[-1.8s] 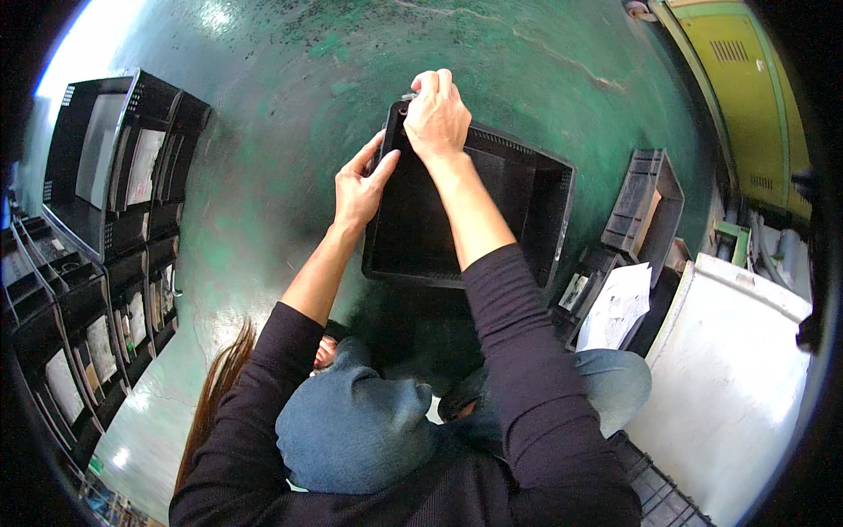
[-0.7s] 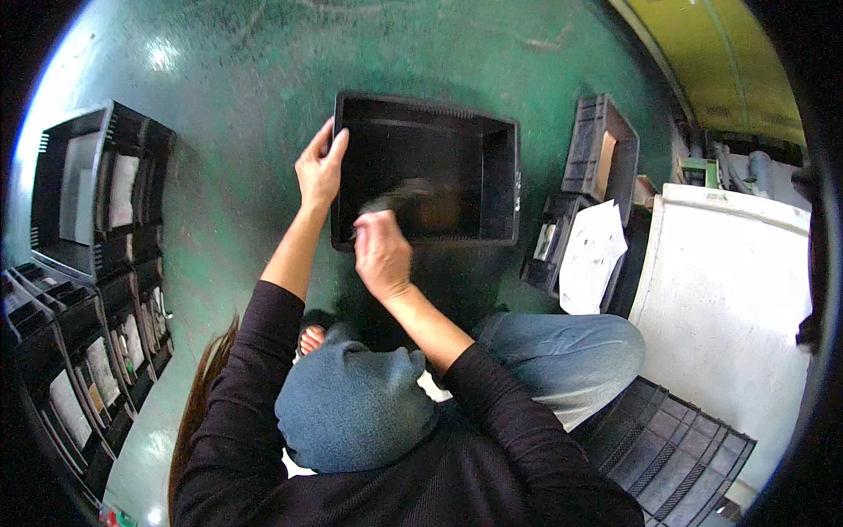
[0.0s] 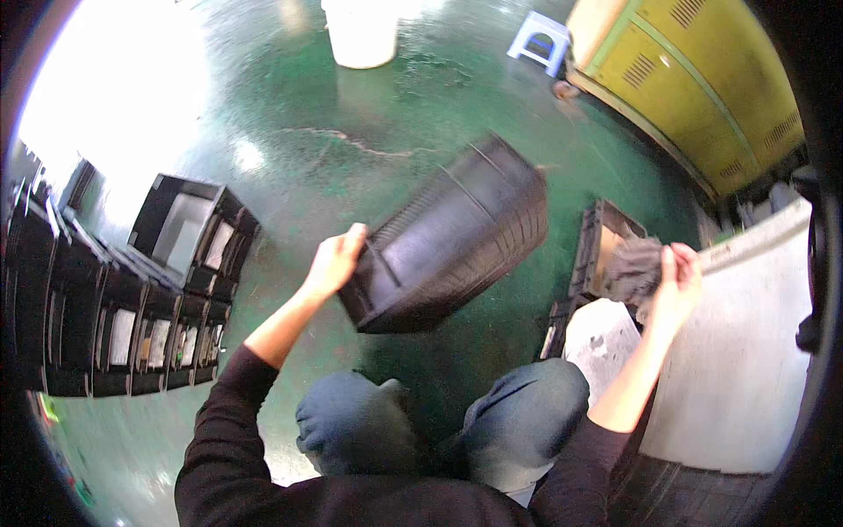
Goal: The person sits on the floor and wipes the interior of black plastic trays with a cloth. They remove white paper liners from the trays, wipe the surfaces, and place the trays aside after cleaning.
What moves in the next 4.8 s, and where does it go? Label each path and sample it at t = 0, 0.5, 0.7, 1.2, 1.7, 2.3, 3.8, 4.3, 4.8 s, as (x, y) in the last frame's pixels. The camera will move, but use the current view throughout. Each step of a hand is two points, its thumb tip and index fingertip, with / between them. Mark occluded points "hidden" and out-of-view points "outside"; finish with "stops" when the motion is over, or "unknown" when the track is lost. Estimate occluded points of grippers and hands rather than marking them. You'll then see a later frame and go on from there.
black plastic tray: (445, 237) (423, 288) (399, 263) (427, 268) (429, 269) (429, 269) (429, 269) (422, 279) (391, 247)
gray cleaning cloth: (635, 270) (595, 264) (601, 264) (636, 300) (560, 309) (432, 375) (293, 378) (300, 389) (297, 392)
white paper liner: (601, 343) (601, 343) (601, 343) (601, 343) (604, 356) (617, 343) (425, 288) (426, 292) (403, 249)
left hand: (365, 231)/(362, 247) (351, 297)/(367, 313) (328, 267)/(333, 289) (389, 322)/(373, 310) (566, 305)/(575, 293) (416, 375)/(442, 375) (270, 396)/(281, 384) (278, 406)/(288, 385) (289, 405)/(304, 386)
right hand: (668, 246)/(672, 242) (687, 241)/(690, 240) (643, 243)/(642, 237) (667, 259)/(673, 257) (568, 377)/(587, 363) (678, 345)/(676, 345) (397, 303)/(420, 264) (485, 262)/(511, 244) (466, 259)/(476, 262)

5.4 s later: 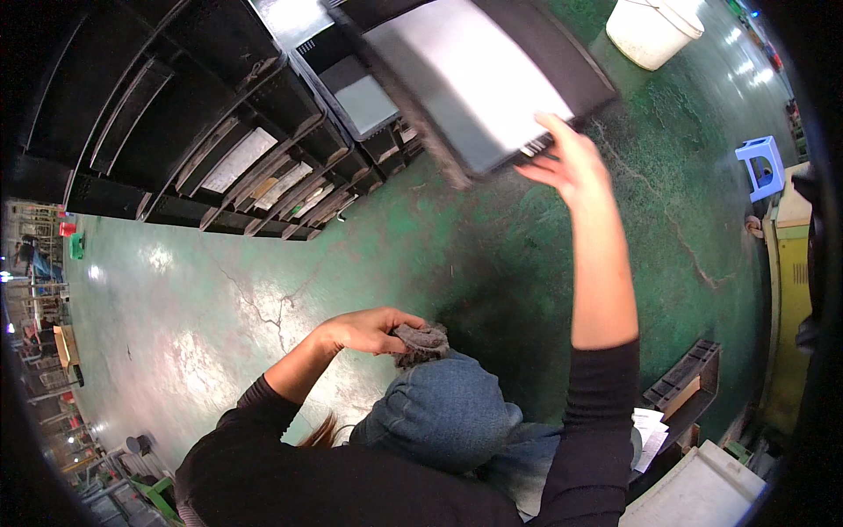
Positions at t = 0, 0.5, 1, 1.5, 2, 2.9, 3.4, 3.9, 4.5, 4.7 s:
black plastic tray: (472, 76) (376, 56) (389, 48) stops
gray cleaning cloth: (420, 343) (410, 336) (437, 278) (525, 262) (533, 272) (548, 395) (557, 423) (546, 350) (510, 299) (503, 296)
white paper liner: (468, 72) (364, 46) hidden hidden hidden hidden hidden hidden hidden hidden
black plastic tray: hidden hidden hidden hidden outside (627, 331) (627, 331) (627, 331) (621, 294) (600, 288)
white paper liner: hidden hidden hidden hidden hidden (573, 299) (663, 332) (637, 441) stops
left hand: (403, 354)/(427, 336) (390, 348)/(413, 333) (407, 276)/(424, 262) (524, 243)/(536, 240) (543, 238)/(558, 226) (546, 402)/(539, 373) (553, 435)/(548, 414) (557, 334)/(546, 311) (525, 268)/(481, 262) (517, 249)/(485, 248)
right hand: (535, 113)/(533, 123) (392, 44)/(430, 70) (654, 370)/(664, 363) unknown

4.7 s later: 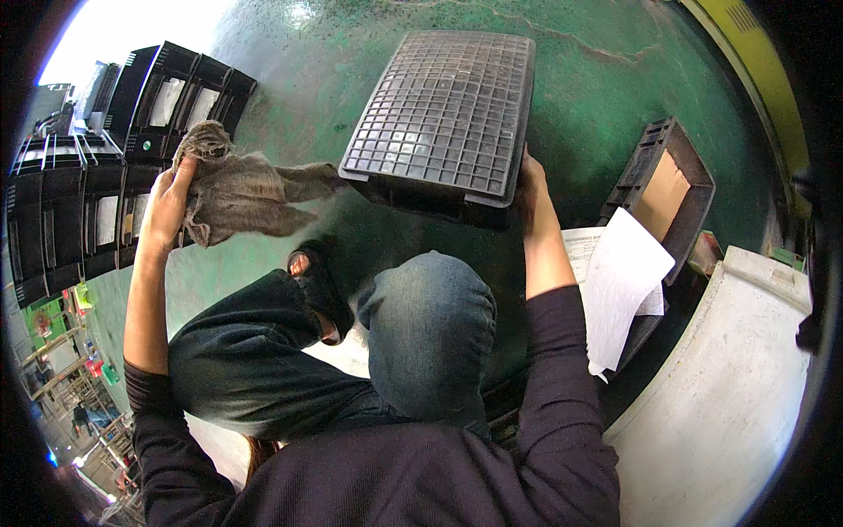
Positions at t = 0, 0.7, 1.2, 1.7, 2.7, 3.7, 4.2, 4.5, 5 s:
gray cleaning cloth: (240, 188) (206, 225) (214, 153) (437, 89) (511, 122) (465, 112) (450, 130) (463, 112) (538, 132)
black plastic tray: (441, 121) (501, 120) (466, 101) (493, 147) (465, 125) (473, 126) (476, 128) (479, 130) (481, 135)
left hand: (190, 157)/(204, 168) (188, 213)/(202, 190) (181, 128)/(201, 128) (381, 18)/(395, 30) (398, 116)/(381, 94) (403, 113)/(390, 91) stops
right hand: (523, 136)/(497, 148) (566, 146)/(550, 160) (489, 165)/(500, 148) (499, 199)/(506, 188) (475, 118)/(481, 110) (433, 117)/(433, 102) (439, 150)/(431, 139) (436, 124)/(435, 111) (542, 147)/(546, 144)

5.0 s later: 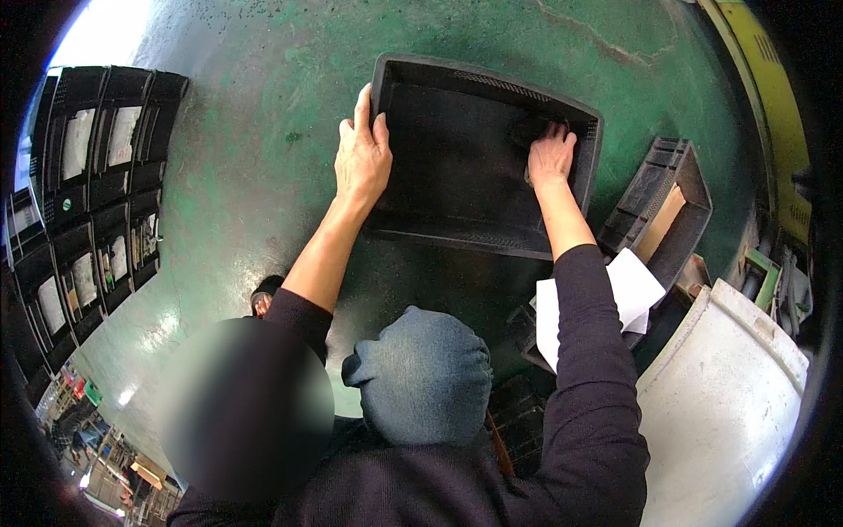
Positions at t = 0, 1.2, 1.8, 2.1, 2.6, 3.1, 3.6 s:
gray cleaning cloth: (535, 134) (451, 130) (473, 189) (463, 162) (509, 188) (531, 154) (403, 198)
left hand: (382, 117)/(364, 85) (389, 118)/(375, 89) (390, 114)/(377, 84) (391, 115)/(376, 87) (395, 115)/(380, 86) (400, 114)/(388, 84) (405, 116)/(394, 85)
right hand: (539, 153)/(543, 149) (433, 138)/(434, 136) (486, 215)/(471, 212) (444, 211)/(433, 178) (510, 205)/(500, 194) (545, 178)/(543, 168) (398, 205)/(397, 190)

